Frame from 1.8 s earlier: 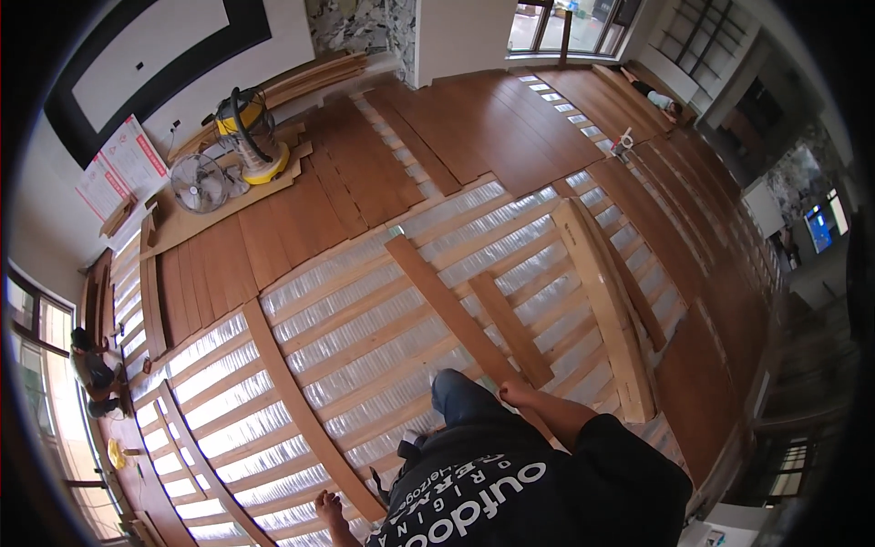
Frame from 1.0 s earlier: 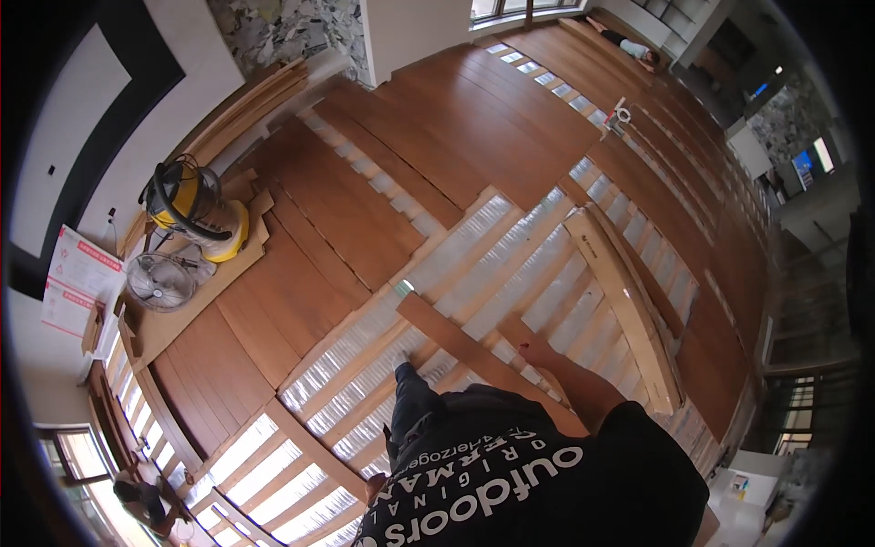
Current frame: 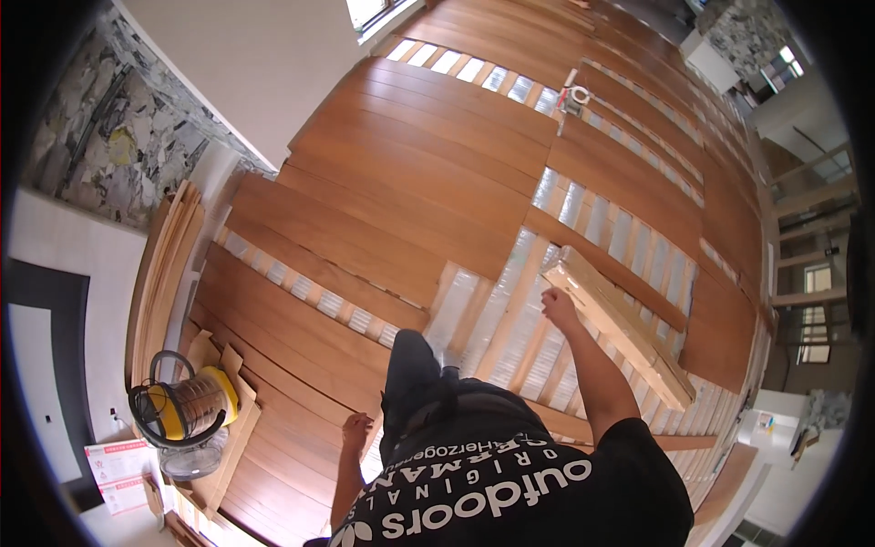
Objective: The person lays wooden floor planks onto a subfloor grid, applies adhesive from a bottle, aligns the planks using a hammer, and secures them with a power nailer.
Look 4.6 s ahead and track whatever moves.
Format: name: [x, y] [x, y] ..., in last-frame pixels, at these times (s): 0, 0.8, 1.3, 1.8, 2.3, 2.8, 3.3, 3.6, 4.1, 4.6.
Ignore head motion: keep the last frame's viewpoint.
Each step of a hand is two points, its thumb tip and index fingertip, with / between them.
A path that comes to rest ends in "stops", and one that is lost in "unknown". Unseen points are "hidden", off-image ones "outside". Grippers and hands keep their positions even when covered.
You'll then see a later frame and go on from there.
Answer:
left hand: [367, 415]/[368, 412] [386, 147]/[388, 150] [473, 185]/[473, 191] [523, 80]/[522, 84] [626, 153]/[623, 156] [648, 192]/[645, 195] [653, 203]/[651, 205] [648, 211]/[645, 215] [652, 219]/[649, 223] [650, 211]/[647, 213]
right hand: [546, 301]/[544, 302] [562, 255]/[562, 260] [619, 158]/[616, 159] [608, 102]/[608, 105] [626, 78]/[627, 81] [623, 108]/[620, 110] [627, 110]/[627, 111] [621, 114]/[620, 117] [626, 114]/[624, 118] [630, 116]/[629, 119]

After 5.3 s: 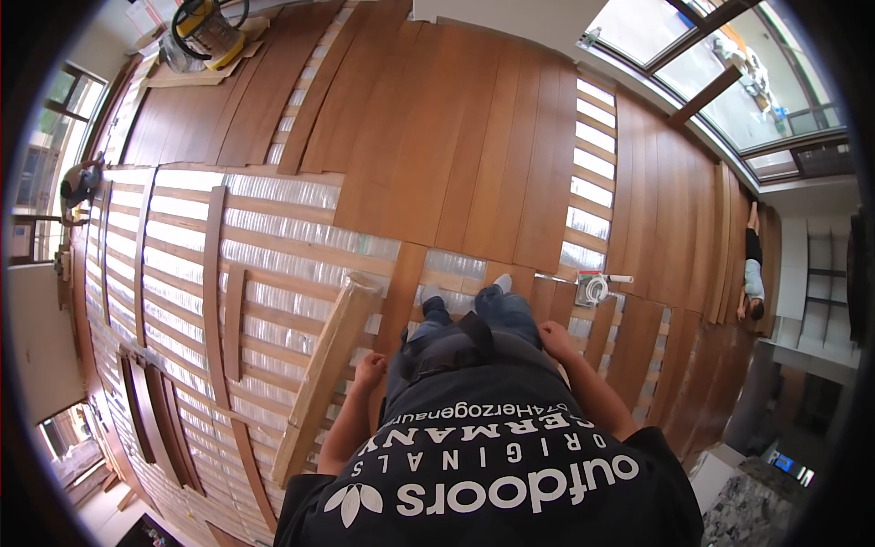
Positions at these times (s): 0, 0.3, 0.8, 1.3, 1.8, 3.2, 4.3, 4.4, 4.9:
left hand: [384, 358]/[384, 356] [384, 359]/[383, 357] [381, 360]/[381, 359] [381, 357]/[382, 355] [383, 360]/[384, 359] [368, 357]/[369, 356] [362, 369]/[364, 368] [367, 365]/[369, 364] [412, 338]/[413, 337]
right hand: [540, 329]/[538, 330] [540, 329]/[538, 330] [536, 331]/[534, 331] [534, 326]/[533, 326] [522, 315]/[531, 333] [546, 333]/[547, 332] [533, 322]/[530, 318] [538, 323]/[535, 319] [578, 319]/[575, 317]

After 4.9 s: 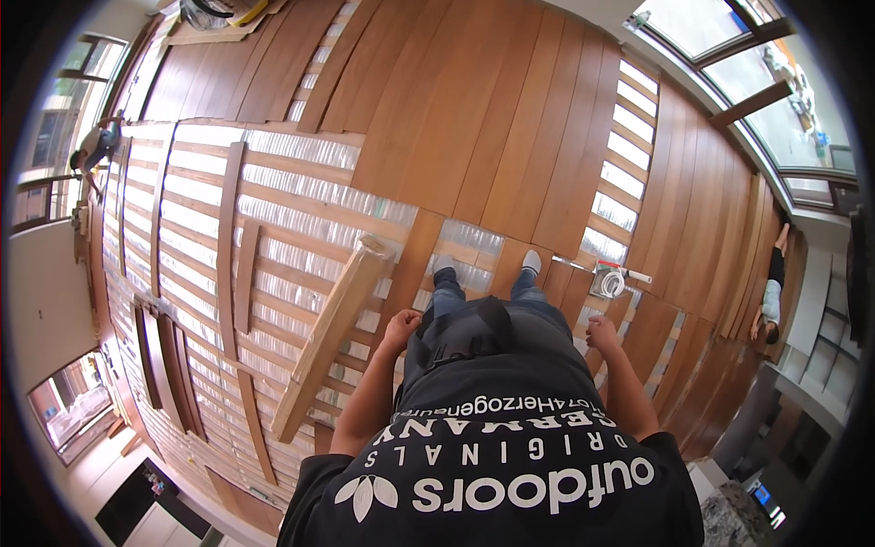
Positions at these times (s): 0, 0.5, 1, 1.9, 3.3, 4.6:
left hand: [416, 316]/[417, 314] [362, 337]/[364, 337] [366, 319]/[369, 317] [348, 332]/[350, 330] [309, 244]/[313, 240] [519, 309]/[514, 305]
right hand: [589, 322]/[585, 319] [533, 276]/[531, 272] [542, 291]/[541, 289] [526, 290]/[527, 286] [546, 357]/[545, 356] [644, 303]/[640, 303]

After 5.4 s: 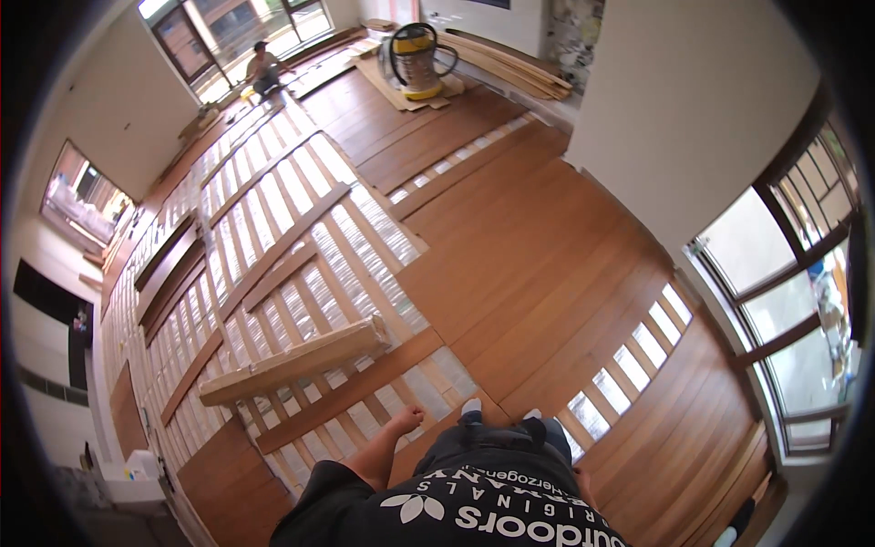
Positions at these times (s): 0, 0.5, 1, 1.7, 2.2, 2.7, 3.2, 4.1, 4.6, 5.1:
left hand: [414, 414]/[413, 415] [407, 464]/[410, 463] [435, 444]/[435, 443] [424, 414]/[426, 409] [417, 435]/[420, 430] [422, 442]/[424, 438] [426, 446]/[427, 442] [447, 488]/[448, 484] [502, 504]/[502, 501] [454, 499]/[453, 494]
right hand: [563, 466]/[562, 465] [586, 395]/[583, 394] [570, 399]/[568, 393] [576, 420]/[581, 417] [566, 416]/[569, 413] [565, 407]/[569, 404] [568, 413]/[570, 411] [554, 388]/[555, 388] [560, 377]/[557, 374] [499, 386]/[499, 380]

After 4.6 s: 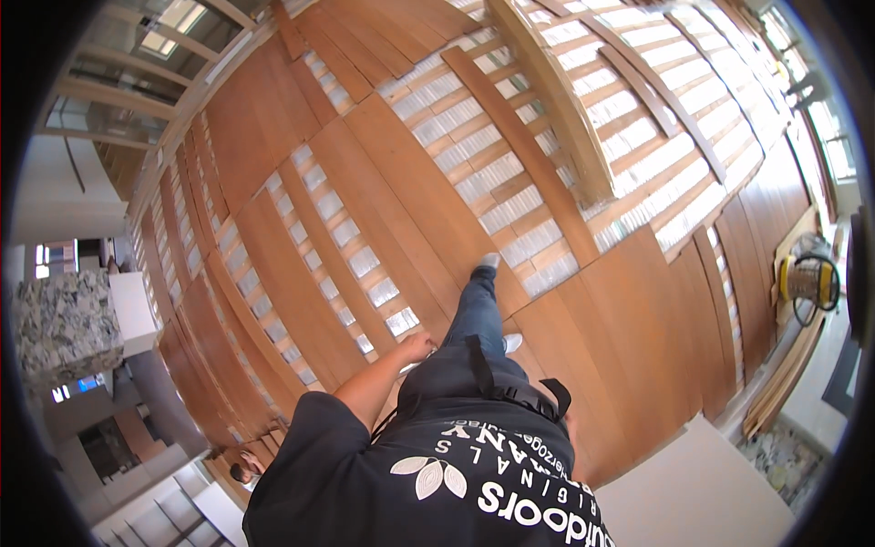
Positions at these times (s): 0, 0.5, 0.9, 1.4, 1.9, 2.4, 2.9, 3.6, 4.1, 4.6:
left hand: [432, 348]/[434, 345] [445, 295]/[448, 293] [442, 289]/[446, 287] [470, 307]/[472, 305] [519, 355]/[516, 352] [482, 298]/[480, 296] [465, 317]/[465, 316] [467, 296]/[466, 296] [467, 295]/[470, 299] [473, 302]/[474, 303]
right hand: [553, 414]/[554, 409] [578, 367]/[579, 363] [579, 325]/[579, 318] [623, 254]/[618, 250] [614, 186]/[610, 185] [615, 213]/[615, 216] [613, 230]/[611, 230] [606, 203]/[602, 200] [594, 203]/[590, 201] [592, 199]/[589, 198]

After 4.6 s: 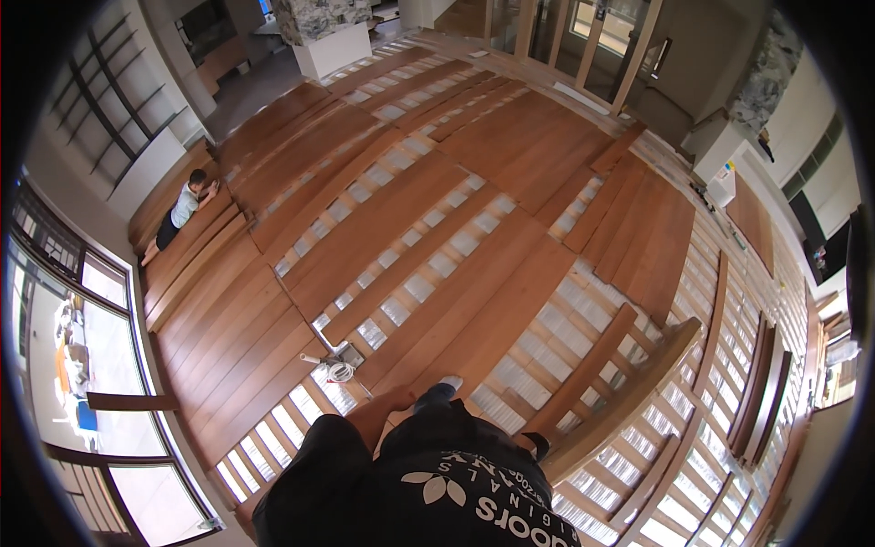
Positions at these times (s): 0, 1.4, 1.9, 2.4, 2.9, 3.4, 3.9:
left hand: [416, 400]/[415, 400] [438, 379]/[437, 379] [547, 315]/[547, 318] [501, 454]/[502, 449] [510, 537]/[517, 519] outside [543, 543]/[550, 535]
right hand: [532, 475]/[532, 472] [505, 514]/[503, 512] [402, 454]/[399, 453] [390, 480]/[388, 477] [427, 503]/[421, 497] [490, 525]/[494, 511] [482, 510]/[486, 502]

